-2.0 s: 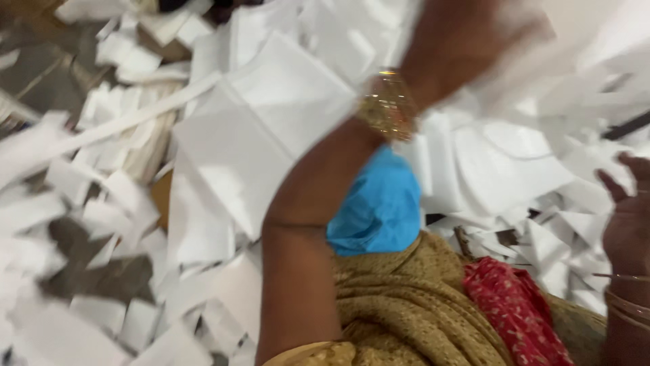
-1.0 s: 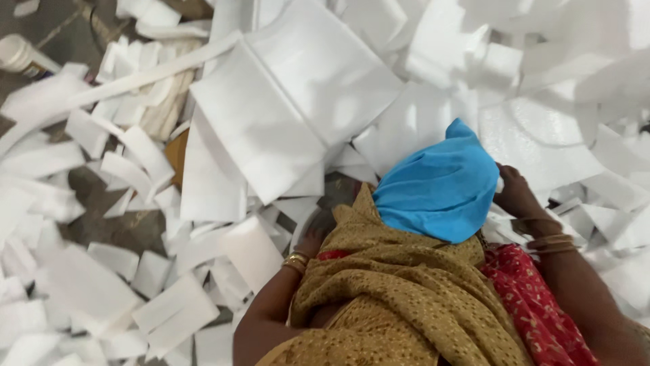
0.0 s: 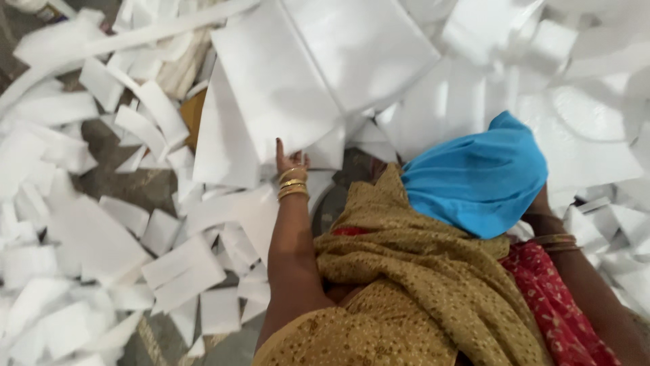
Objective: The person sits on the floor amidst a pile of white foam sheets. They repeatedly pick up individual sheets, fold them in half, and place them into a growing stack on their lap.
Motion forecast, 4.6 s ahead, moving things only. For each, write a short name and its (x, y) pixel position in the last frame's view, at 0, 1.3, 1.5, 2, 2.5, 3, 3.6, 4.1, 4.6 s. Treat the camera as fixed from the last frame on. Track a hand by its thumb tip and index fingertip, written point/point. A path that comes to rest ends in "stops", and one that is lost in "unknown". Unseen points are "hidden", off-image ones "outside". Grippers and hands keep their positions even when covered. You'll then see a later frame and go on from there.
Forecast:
large white foam sheet: (320, 71) outside (602, 5) (556, 24) (573, 29) outside stops
white foam rectangle: hidden (434, 57) (492, 116) (509, 134) (496, 157) (543, 111) (548, 206) (548, 204) (566, 227)
white foam rectangle: hidden (637, 135) (610, 149) (574, 173) (561, 118) (536, 174) (628, 210) (604, 220) (606, 269)
left hand: (278, 137)/(289, 144) (426, 87)/(427, 60) (460, 133)/(487, 96) (500, 135)/(486, 129) (479, 162)/(480, 148) (541, 95)/(544, 95) (582, 200)/(570, 180) (588, 191)/(589, 179) (596, 178)/(635, 149)
right hand: (498, 166)/(505, 156) outside outside (585, 200)/(615, 191) (566, 177)/(593, 155) (535, 195)/(549, 175) (649, 230)/outside (577, 213)/(589, 205) (649, 252)/outside

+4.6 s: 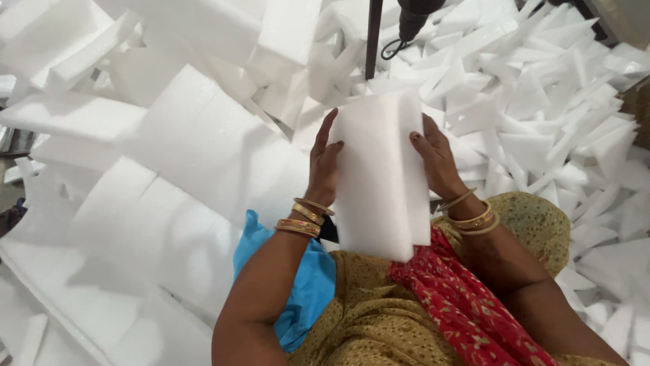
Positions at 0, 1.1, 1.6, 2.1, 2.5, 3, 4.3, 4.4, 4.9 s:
white foam rectangle: (371, 175) (378, 192) (366, 187) (365, 184) (368, 182) (371, 183) (397, 127) (400, 114) (404, 135)
white foam rectangle: (412, 171) (400, 182) (397, 180) (397, 179) (398, 179) (399, 178) (418, 125) (421, 115) (431, 133)
left hand: (340, 143)/(334, 108) (382, 149)/(360, 103) (363, 142)/(348, 101) (362, 144)/(343, 102) (363, 143)/(342, 102) (364, 140)/(348, 102) (384, 79)/(377, 60) (379, 60)/(382, 49) (388, 83)/(380, 60)
right hand: (413, 138)/(411, 114) (404, 155)/(382, 123) (396, 144)/(403, 106) (398, 147)/(402, 112) (399, 146)/(405, 111) (396, 150)/(412, 105) (414, 92)/(423, 64) (416, 73)/(421, 50) (425, 94)/(440, 57)

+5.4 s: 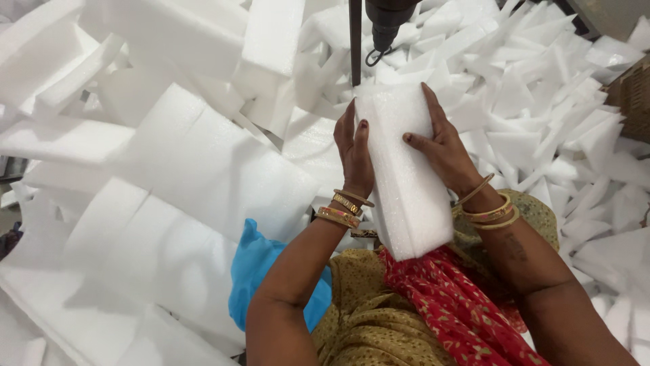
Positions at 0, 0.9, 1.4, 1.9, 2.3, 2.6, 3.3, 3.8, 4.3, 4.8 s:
white foam rectangle: (391, 173) (334, 154) (373, 193) (391, 230) (384, 234) (378, 209) (374, 122) (377, 174) (374, 195) (339, 182)
white foam rectangle: (414, 168) (337, 169) (394, 195) (420, 222) (411, 227) (406, 203) (403, 121) (393, 171) (388, 192) (343, 184)
left hand: (365, 124)/(355, 101) (273, 168)/(273, 168) (368, 260)/(361, 241) (391, 208)/(369, 166) (380, 220)/(359, 179) (374, 199)/(356, 155) (373, 105)/(354, 67) (370, 165)/(347, 129) (370, 183)/(348, 149) (348, 177)/(340, 130)
right hand: (402, 139)/(423, 84) (440, 125)/(411, 109) (435, 140)/(419, 120) (418, 161)/(387, 145) (401, 161)/(382, 160) (407, 130)/(385, 130) (406, 33)/(382, 38) (386, 99)/(374, 102) (383, 125)/(370, 119) (372, 144)/(367, 126)

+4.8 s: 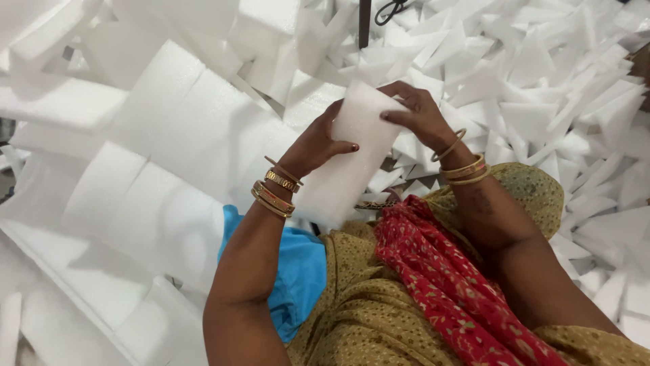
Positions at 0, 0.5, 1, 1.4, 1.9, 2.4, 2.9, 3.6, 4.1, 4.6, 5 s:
white foam rectangle: (347, 155) (328, 89) (259, 74) (257, 81) (309, 127) (347, 191) (348, 193) (359, 219) (359, 220) (362, 223) (364, 205)
white foam rectangle: (351, 157) (328, 91) (260, 77) (258, 85) (310, 130) (341, 195) (343, 195) (351, 222) (352, 224) (354, 226) (358, 208)
curved white foam rectangle: hidden hidden hidden hidden (474, 186) (431, 214) (416, 223) (401, 196) (398, 200) (401, 203) (404, 188)
left hand: (356, 149)/(351, 100) (284, 97)/(256, 74) (229, 80)/(207, 79) (224, 86)/(206, 86) (257, 100)/(239, 101) (322, 134)/(318, 131) (327, 127)/(325, 127) (339, 149)/(332, 141) (326, 160)/(315, 152) (327, 162)/(317, 152) (338, 139)/(327, 128)
right hand: (384, 116)/(380, 98) (392, 89)/(386, 81) (359, 197)/(352, 182) (363, 171)/(349, 159) (500, 128)/(482, 112) (422, 132)/(409, 129) (415, 203)/(404, 147) (383, 156)/(369, 119) (381, 172)/(370, 138) (381, 173)/(374, 144) (388, 153)/(377, 134)

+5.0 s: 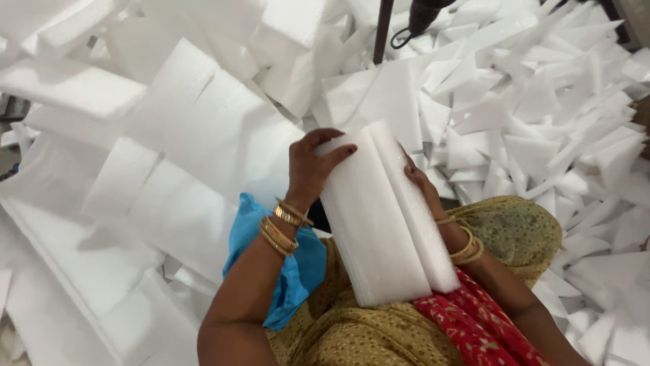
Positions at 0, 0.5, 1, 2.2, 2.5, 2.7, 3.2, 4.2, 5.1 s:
white foam rectangle: (372, 219) (393, 145) (393, 89) (351, 189) (335, 123) (354, 126) (376, 209) (411, 175) (422, 168)
white foam rectangle: (366, 221) (388, 147) (389, 90) (347, 191) (335, 125) (354, 129) (376, 209) (415, 176) (422, 168)
curved white foam rectangle: (414, 205) (434, 140) (441, 94) (387, 190) (337, 139) (355, 150) (357, 202) (384, 168) (387, 163)
left hand: (353, 150)/(342, 138) (382, 74)/(376, 66) (381, 7)/(372, 4) (329, 120)/(317, 116) (262, 109)/(257, 108) (289, 129)/(286, 128) (336, 154)/(338, 123) (400, 112)/(399, 82) (389, 92)/(396, 95)
right hand: (401, 169)/(389, 147) (427, 100)/(414, 87) (433, 36)/(411, 30) (387, 150)/(375, 124) (432, 143)/(409, 146) (427, 143)/(414, 137) (427, 165)/(417, 150) (440, 120)/(436, 106) (437, 97)/(431, 95)

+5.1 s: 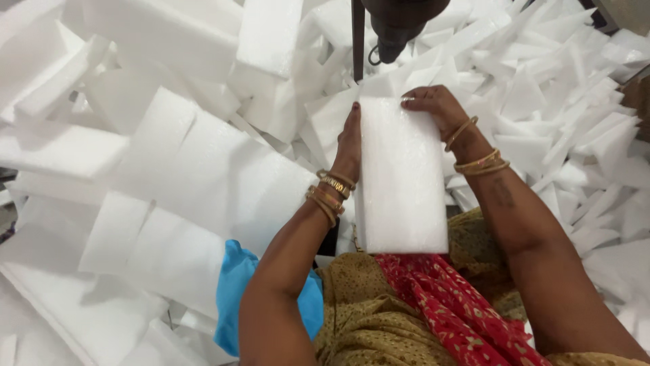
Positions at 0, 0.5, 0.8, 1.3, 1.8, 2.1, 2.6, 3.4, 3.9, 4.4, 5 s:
white foam rectangle: (402, 175) (385, 205) (381, 229) hidden hidden hidden hidden hidden hidden hidden hidden
white foam rectangle: (402, 175) (385, 205) (381, 229) hidden hidden hidden hidden hidden hidden hidden hidden
curved white foam rectangle: (368, 175) (353, 206) (347, 239) hidden hidden hidden hidden hidden hidden hidden hidden
flat white foam rectangle: hidden hidden hidden hidden hidden hidden (295, 188) (303, 158) (330, 122) (286, 135) (214, 152)
left hand: (357, 107)/(367, 107) (338, 129)/(350, 125) (337, 160)/(337, 156) outside (172, 214)/(170, 212) (233, 216)/(220, 201) (284, 242)/(286, 204) (289, 191)/(262, 147) (293, 170)/(260, 145) (270, 150)/(256, 139) (197, 153)/(194, 149)
right hand: (405, 104)/(400, 102) (386, 134)/(382, 131) (383, 137)/(375, 138) (362, 141)/(359, 140) (368, 176)/(370, 171) (379, 166)/(390, 158) (307, 203)/(307, 201) (336, 163)/(332, 155) (374, 153)/(375, 136) (353, 163)/(357, 140) (308, 189)/(310, 201)

